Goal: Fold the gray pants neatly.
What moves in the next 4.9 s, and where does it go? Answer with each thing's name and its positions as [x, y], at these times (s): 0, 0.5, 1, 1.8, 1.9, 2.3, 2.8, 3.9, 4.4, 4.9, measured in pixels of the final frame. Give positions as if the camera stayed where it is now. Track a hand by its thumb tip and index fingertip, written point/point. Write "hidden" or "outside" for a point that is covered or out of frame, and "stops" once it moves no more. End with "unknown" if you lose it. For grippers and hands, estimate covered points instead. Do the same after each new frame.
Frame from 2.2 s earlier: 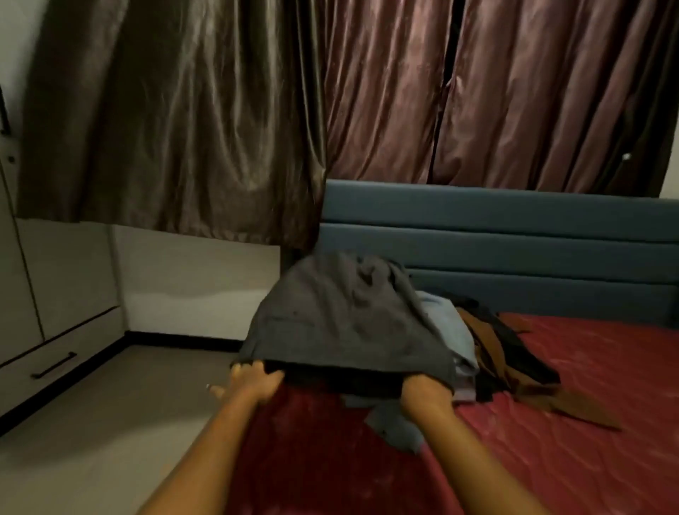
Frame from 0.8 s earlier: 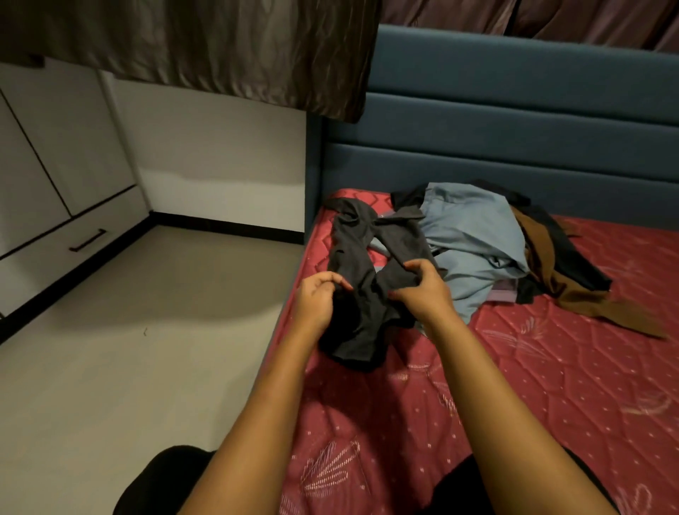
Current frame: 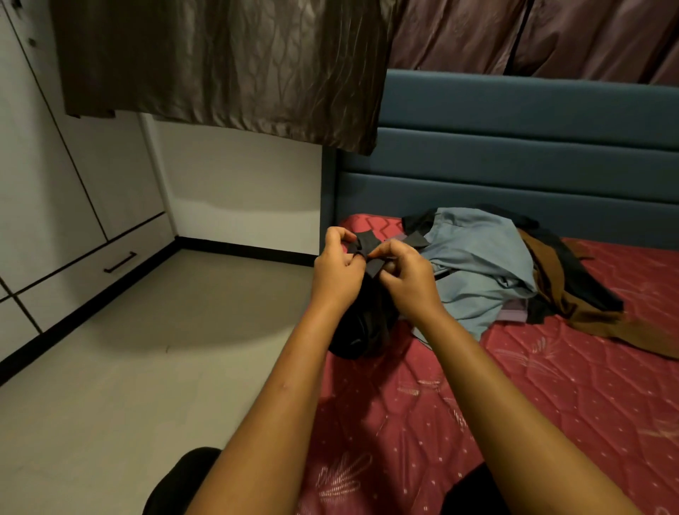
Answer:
gray pants: [368, 303] [355, 272] [349, 237] [335, 226] [367, 183] [405, 282] [397, 411] [402, 402] [412, 400] [411, 405]
left hand: [354, 258]/[352, 243] [350, 233]/[337, 205] [327, 103]/[339, 75] [193, 100]/[186, 85] [203, 114]/[195, 101] [243, 239]/[244, 233] [240, 356]/[253, 352] [483, 450]/[509, 433] [518, 410]/[526, 408] [537, 411]/[533, 380]
right hand: [384, 274]/[371, 252] [351, 207]/[357, 216] [372, 241]/[367, 238] [433, 240]/[426, 226] [490, 181]/[482, 161] [512, 295]/[504, 276] [475, 398]/[468, 394] [609, 403]/[622, 390] [568, 365]/[571, 351] outside

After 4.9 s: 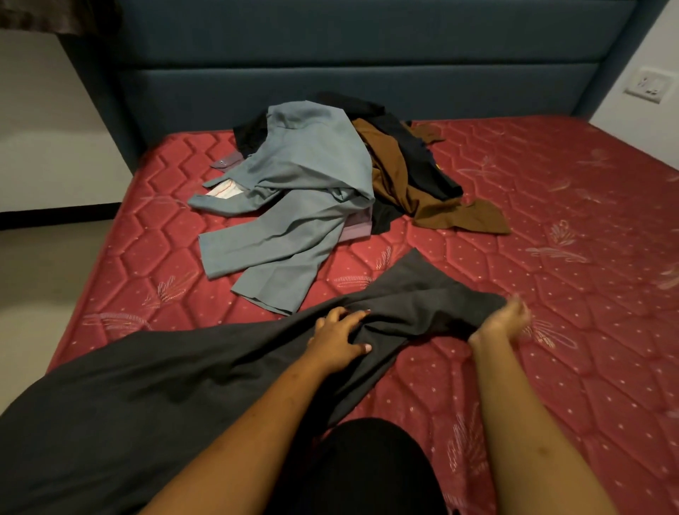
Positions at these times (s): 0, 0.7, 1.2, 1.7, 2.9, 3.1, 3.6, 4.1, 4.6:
gray pants: [233, 388] [235, 381] [246, 365] [254, 356] [314, 344] [315, 327] [277, 352] [256, 375] [202, 394]
left hand: [370, 346]/[367, 310] [388, 330]/[386, 341] [357, 309]/[347, 286] [354, 294]/[348, 293] [347, 254]/[340, 260] [324, 235]/[318, 233] [371, 322]/[368, 292] [394, 335]/[413, 311] [275, 351]/[277, 331]
right hand: [511, 294]/[508, 297] [475, 283]/[478, 279] [441, 275]/[473, 261] [445, 258]/[453, 263] [475, 185]/[481, 201] [431, 211]/[446, 202] [420, 261]/[419, 250] [473, 230]/[476, 215] [469, 296]/[497, 298]

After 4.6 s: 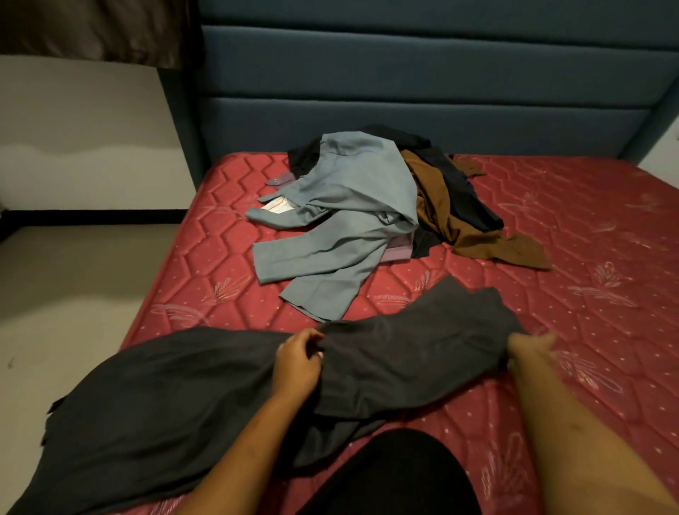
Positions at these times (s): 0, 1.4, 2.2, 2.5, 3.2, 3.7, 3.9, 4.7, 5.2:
gray pants: [249, 388] [266, 391] [255, 395] [263, 388] [215, 420] [207, 410] [192, 416] [206, 408] [206, 420]
left hand: [319, 355]/[322, 336] [391, 346]/[409, 350] [31, 390]/[85, 376] [84, 416]/[71, 403] [85, 453]/[61, 451] [52, 412]/[43, 437] outside outside [12, 399]/[30, 420]
right hand: [509, 325]/[538, 331] [535, 275]/[524, 273] [98, 448]/[78, 363] [194, 449]/[178, 383] [233, 398]/[218, 373] [249, 370]/[239, 345] [261, 370]/[256, 339] [282, 330]/[281, 319] [190, 449]/[195, 377]

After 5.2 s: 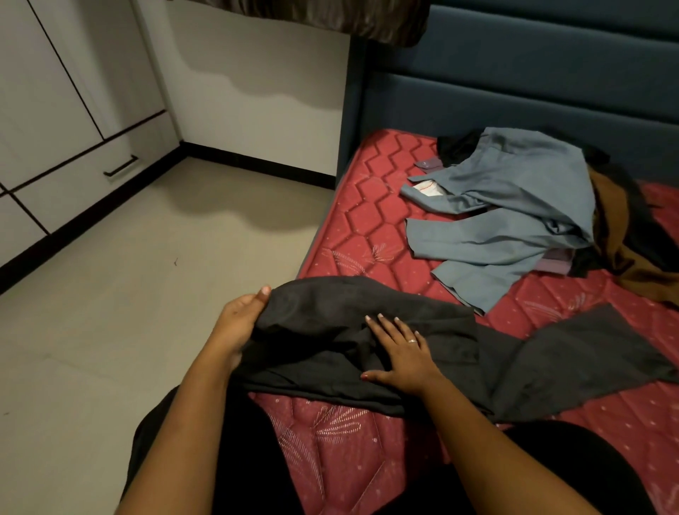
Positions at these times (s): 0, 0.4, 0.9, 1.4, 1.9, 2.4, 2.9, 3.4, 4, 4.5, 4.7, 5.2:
gray pants: [387, 356] [376, 351] [389, 351] [400, 356] [385, 354] [416, 353] [432, 356] [445, 360] [455, 369] [460, 361] [457, 360] [462, 365]
left hand: [268, 288]/[275, 307] [243, 307]/[255, 302] [250, 325]/[243, 299] [381, 362]/[378, 321] [467, 406]/[474, 360] [550, 390]/[527, 369] [572, 354]/[573, 344] [585, 351]/[591, 361] [618, 437]/[614, 398] [572, 360]/[553, 335] [554, 349]/[546, 331] [618, 403]/[610, 374]
right hand: [361, 374]/[368, 318] [388, 373]/[378, 325] [447, 332]/[472, 315] [485, 361]/[501, 324] [548, 355]/[611, 360] [664, 361]/outside [632, 348]/[644, 325] [670, 359]/[676, 337] outside outside outside outside

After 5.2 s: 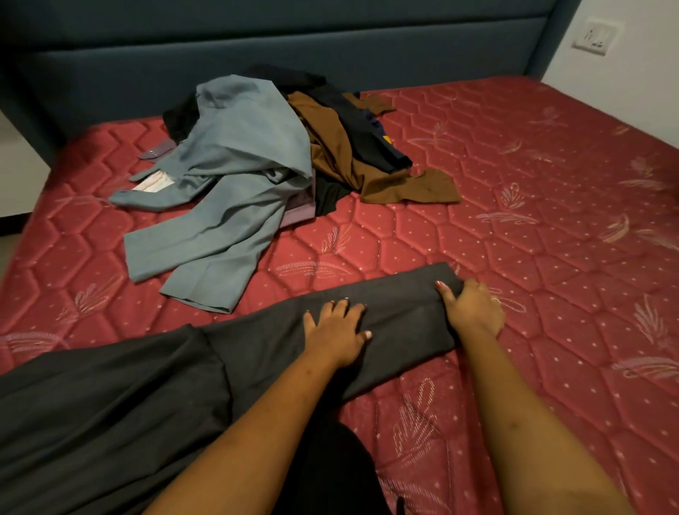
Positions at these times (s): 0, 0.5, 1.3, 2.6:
gray pants: [223, 382] [183, 397] [11, 483] [66, 450]
left hand: [369, 330]/[362, 302] [293, 325]/[283, 300] outside outside
right hand: [439, 284]/[466, 287] [398, 256]/[400, 252] outside [184, 374]/[184, 335]

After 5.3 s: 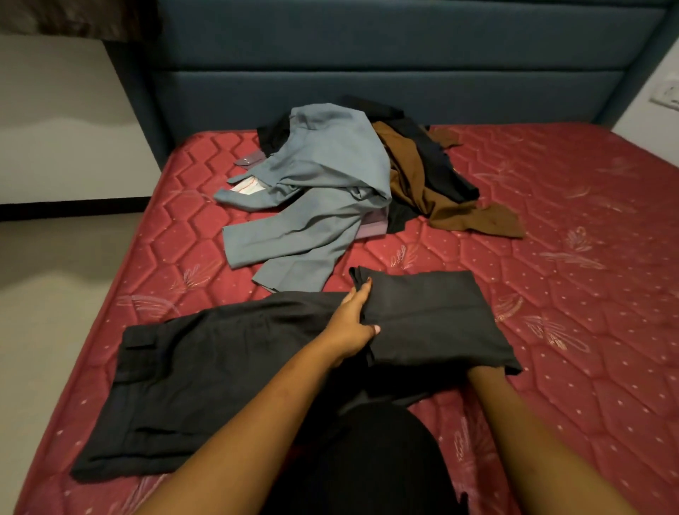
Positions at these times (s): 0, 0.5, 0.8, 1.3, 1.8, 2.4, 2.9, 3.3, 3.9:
gray pants: [286, 356] [302, 356] [308, 357] [318, 355] [317, 357] [288, 367] [247, 376] [229, 380] [219, 372]
left hand: [376, 336]/[366, 288] [401, 350]/[386, 297] [414, 348]/[394, 295] [437, 358]/[429, 305] [430, 380]/[410, 307] [391, 346]/[364, 299] [183, 314]/[218, 314] [197, 372]/[183, 339] [176, 364]/[190, 336]

